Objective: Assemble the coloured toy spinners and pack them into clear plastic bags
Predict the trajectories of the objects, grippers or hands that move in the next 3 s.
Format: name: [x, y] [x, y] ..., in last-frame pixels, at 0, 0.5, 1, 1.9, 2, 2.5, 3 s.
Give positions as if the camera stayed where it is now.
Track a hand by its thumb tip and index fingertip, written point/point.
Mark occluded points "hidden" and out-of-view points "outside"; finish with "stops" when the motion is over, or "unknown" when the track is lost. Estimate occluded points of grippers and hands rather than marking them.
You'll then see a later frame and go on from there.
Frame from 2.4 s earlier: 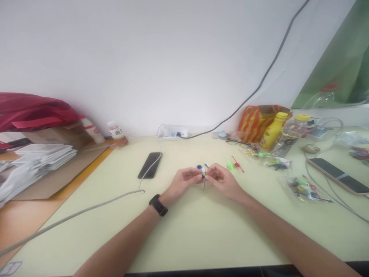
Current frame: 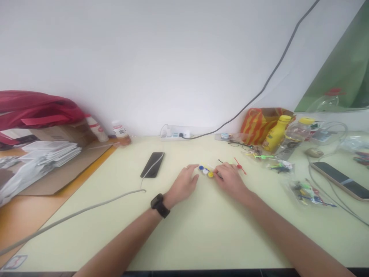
blue spinner disc: [201, 168] [195, 172] [194, 171] [196, 171] [196, 171] [200, 174] [202, 177]
blue spinner stem: [212, 172] [220, 164] [216, 174] [214, 167] [215, 168] [203, 169] [204, 174]
left hand: [200, 175]/[203, 166] [200, 175]/[202, 171] [200, 174]/[198, 171] [199, 173]/[200, 170] [200, 174]/[200, 171] [206, 178]/[207, 175] [205, 180]/[207, 176]
right hand: [217, 174]/[215, 178] [220, 168]/[214, 166] [217, 179]/[214, 181] [213, 174]/[211, 175] [213, 173]/[211, 175] [206, 177]/[205, 177] [208, 177]/[210, 175]

